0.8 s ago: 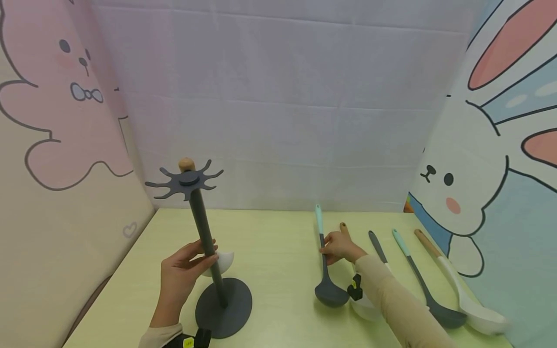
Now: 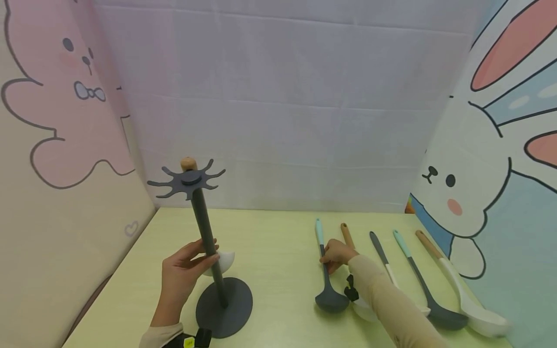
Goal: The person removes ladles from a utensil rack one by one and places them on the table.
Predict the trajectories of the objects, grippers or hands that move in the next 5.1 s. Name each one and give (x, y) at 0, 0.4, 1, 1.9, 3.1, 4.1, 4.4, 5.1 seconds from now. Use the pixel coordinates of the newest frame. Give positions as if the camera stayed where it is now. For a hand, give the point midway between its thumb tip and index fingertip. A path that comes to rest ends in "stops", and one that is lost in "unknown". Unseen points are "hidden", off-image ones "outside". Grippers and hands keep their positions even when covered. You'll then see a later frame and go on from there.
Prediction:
black utensil rack: (209, 246) (209, 246) (209, 245) (209, 245) (200, 243) (193, 245) stops
left hand: (214, 248) (214, 249) (210, 248) (214, 254) (209, 253) (204, 255) (203, 255) (200, 258)
right hand: (321, 261) (321, 259) (322, 262) (325, 257) (301, 231) (267, 228) (256, 225) (215, 223)

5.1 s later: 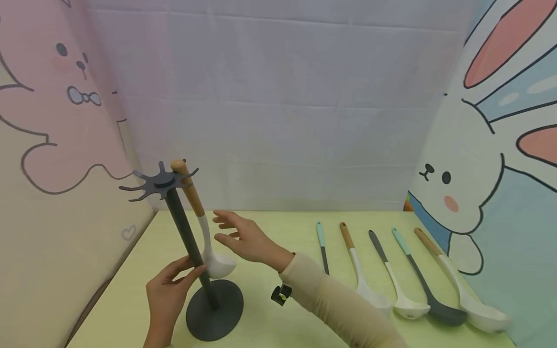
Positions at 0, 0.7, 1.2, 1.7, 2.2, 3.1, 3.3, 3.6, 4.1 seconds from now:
white ladle with wooden handle: (203, 220) (202, 220) (203, 221) (206, 220) (211, 207) (241, 197) (250, 198) (261, 203) (277, 213)
right hand: (212, 225) (202, 233) (203, 235) (205, 233) (210, 222) (239, 211) (247, 210) (257, 211) (274, 218)

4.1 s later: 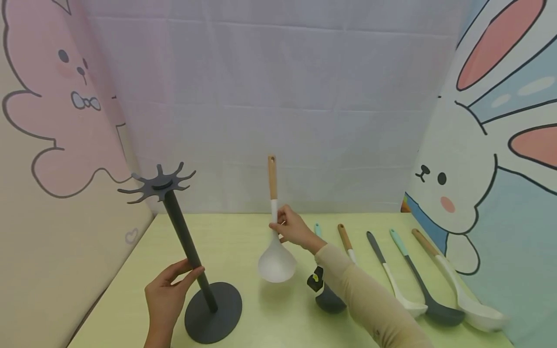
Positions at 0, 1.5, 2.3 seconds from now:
white ladle with wooden handle: (274, 217) (288, 262) hidden
right hand: (271, 222) (283, 264) unknown

